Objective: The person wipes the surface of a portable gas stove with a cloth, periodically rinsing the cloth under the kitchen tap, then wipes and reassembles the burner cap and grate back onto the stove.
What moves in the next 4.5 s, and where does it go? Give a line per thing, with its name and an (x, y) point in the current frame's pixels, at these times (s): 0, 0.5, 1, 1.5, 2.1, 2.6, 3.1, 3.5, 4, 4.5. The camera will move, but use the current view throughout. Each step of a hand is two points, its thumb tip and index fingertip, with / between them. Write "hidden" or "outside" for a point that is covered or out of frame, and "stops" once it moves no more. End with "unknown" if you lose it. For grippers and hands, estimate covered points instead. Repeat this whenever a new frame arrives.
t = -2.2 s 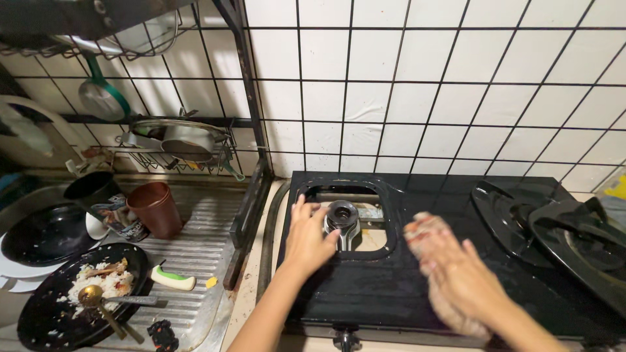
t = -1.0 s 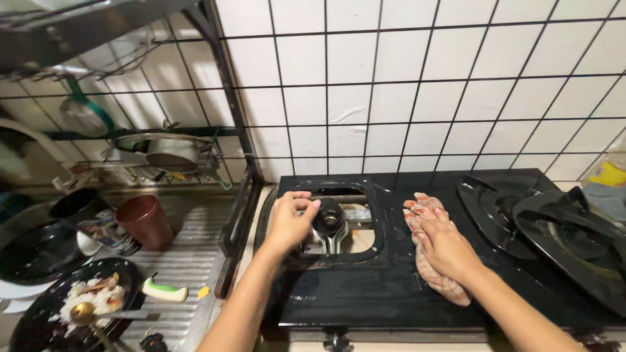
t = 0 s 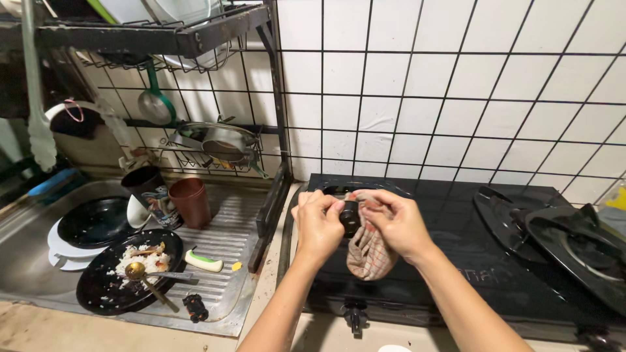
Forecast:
checkered cleaning cloth: (371, 244) (382, 244) (425, 255) (422, 263) (422, 263) (422, 263) (422, 263) (434, 246) (450, 240) (457, 238)
black ring-shaped burner cap: (349, 217) (356, 218) (357, 211) (363, 214) (366, 224) (370, 226) (381, 235) (395, 227) (420, 233) (428, 240)
left hand: (340, 205)/(340, 209) (344, 201)/(343, 208) (340, 200)/(346, 204) (355, 218)/(359, 207) (352, 236)/(353, 222) (356, 238)/(356, 226) (371, 236)/(371, 228) (386, 225)/(386, 216) (421, 235)/(418, 222) (425, 238)/(418, 228)
right hand: (361, 213)/(352, 199) (370, 209)/(363, 194) (408, 225)/(406, 209) (390, 211)/(374, 212) (386, 227)/(381, 214) (393, 230)/(387, 217) (401, 233)/(398, 223) (433, 235)/(436, 214) (425, 224)/(424, 215) (450, 218)/(450, 210)

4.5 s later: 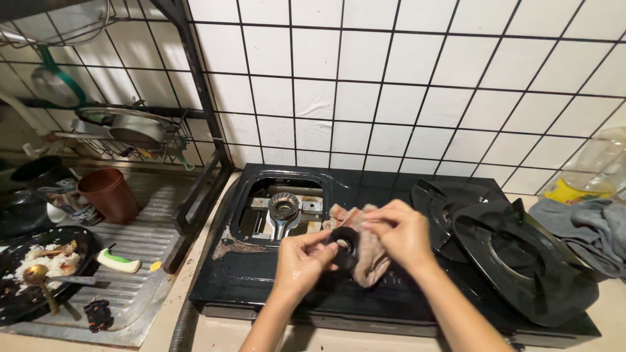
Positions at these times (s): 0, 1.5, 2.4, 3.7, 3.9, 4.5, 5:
checkered cleaning cloth: (365, 246) (356, 260) (349, 262) (334, 265) (346, 255) (346, 252) (353, 255)
black ring-shaped burner cap: (342, 244) (330, 258) (311, 263) (310, 250) (306, 241) (310, 252) (294, 265)
left hand: (336, 244)/(334, 231) (322, 257)/(316, 248) (302, 255)/(310, 246) (301, 247)/(306, 234) (296, 241)/(300, 226) (300, 246)/(305, 235) (285, 256)/(293, 243)
right hand: (366, 222)/(365, 212) (342, 245)/(335, 231) (345, 241)/(338, 230) (333, 238)/(327, 228) (346, 229)/(346, 218) (330, 224)/(327, 215) (300, 246)/(291, 241)

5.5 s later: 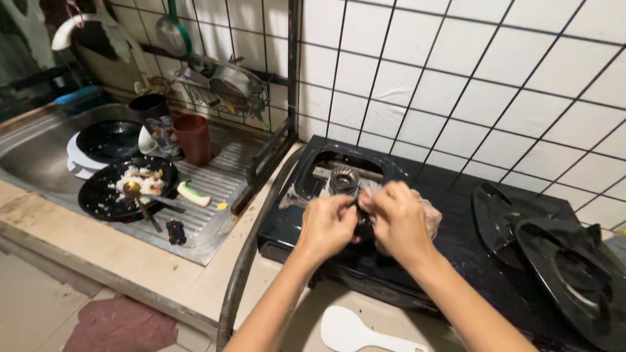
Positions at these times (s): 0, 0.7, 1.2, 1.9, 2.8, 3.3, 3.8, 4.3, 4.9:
checkered cleaning cloth: (423, 217) (394, 218) (408, 217) (408, 238) (413, 232) (417, 253) (423, 252) (419, 242) (422, 244)
black ring-shaped burner cap: (361, 221) (378, 227) (393, 219) (414, 208) (403, 230) (406, 226) (414, 225) (406, 210) (400, 204)
left hand: (355, 209)/(357, 204) (375, 207)/(376, 198) (401, 226)/(407, 204) (417, 229)/(408, 200) (405, 252)/(411, 220) (400, 251)/(415, 178) (405, 218)/(405, 222) (396, 202)/(394, 196) (390, 195)/(393, 195)
right hand: (373, 208)/(368, 202) (386, 222)/(390, 203) (405, 226)/(406, 217) (426, 224)/(429, 211) (411, 247)/(401, 236) (421, 231)/(418, 222) (433, 230)/(433, 212) (440, 237)/(429, 212) (445, 221)/(438, 199)

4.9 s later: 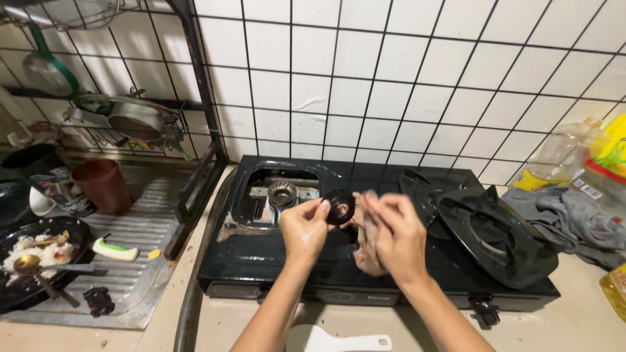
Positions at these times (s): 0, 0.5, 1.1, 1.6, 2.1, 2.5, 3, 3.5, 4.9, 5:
checkered cleaning cloth: (368, 237) (354, 213) (350, 209) (360, 228) (356, 233) (363, 230) (373, 215) (373, 215) hidden hidden
black ring-shaped burner cap: (338, 207) (338, 207) (330, 201) (330, 207) (340, 216) (331, 216) (258, 253) (4, 288) outside outside
left hand: (327, 201)/(330, 200) (327, 198)/(323, 197) (319, 197)/(323, 201) (317, 203)/(322, 204) (323, 214)/(329, 212) (317, 213)/(322, 210) (242, 276)/(246, 257) outside outside outside
right hand: (379, 215)/(368, 197) (356, 206)/(347, 188) (351, 227)/(336, 211) (363, 220)/(352, 205) (367, 225)/(360, 212) (384, 221)/(384, 208) (264, 233)/(253, 234) (33, 265)/(37, 255) outside outside

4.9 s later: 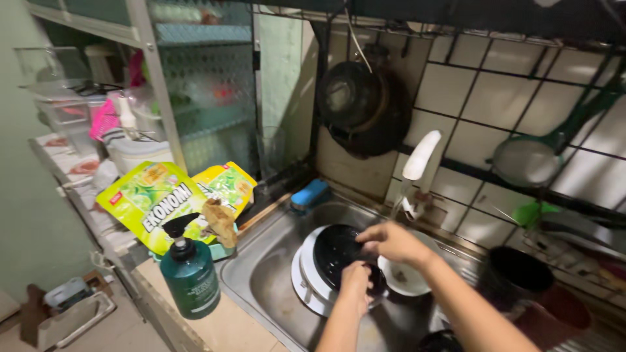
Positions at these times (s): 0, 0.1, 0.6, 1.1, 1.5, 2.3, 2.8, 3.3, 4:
black ring-shaped burner cap: (371, 276) (372, 275) (364, 261) (378, 259) (374, 259) (366, 262) (377, 285) (378, 270) (378, 277)
left hand: (370, 265)/(375, 259) (362, 259)/(367, 256) (362, 252)/(366, 249) (374, 254)/(371, 243) (381, 258)/(372, 244) (355, 252)/(366, 252) (370, 252)/(381, 253) (370, 255)/(381, 255) (371, 279)/(387, 269)
right hand: (372, 245)/(365, 235) (365, 248)/(362, 250) (369, 252)/(371, 254) (381, 248)/(382, 251) (381, 251)/(384, 254) (373, 276)/(367, 263) (378, 261)/(370, 250) (385, 273)/(377, 255) (417, 227)/(419, 200)

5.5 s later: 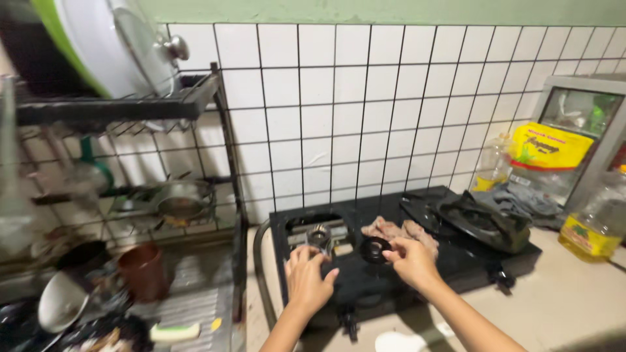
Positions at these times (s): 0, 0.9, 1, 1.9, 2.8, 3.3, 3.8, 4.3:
checkered cleaning cloth: (401, 235) (401, 235) (401, 235) (380, 225) (373, 234) (376, 229) (378, 229) (367, 237)
black ring-shaped burner cap: (376, 250) (388, 211) stops
left hand: (336, 274)/(329, 261) (311, 256)/(300, 241) (314, 259)/(300, 243) (334, 255)/(296, 242) (335, 253)/(291, 241) (335, 253)/(290, 241) (334, 253)/(301, 238) (331, 256)/(319, 234)
right hand: (384, 251)/(391, 250) (393, 212)/(400, 217) (396, 215)/(404, 213) (322, 231)/(313, 226) (320, 226)/(312, 223) (322, 236)/(312, 231) (331, 243)/(311, 236) (332, 219)/(321, 216)

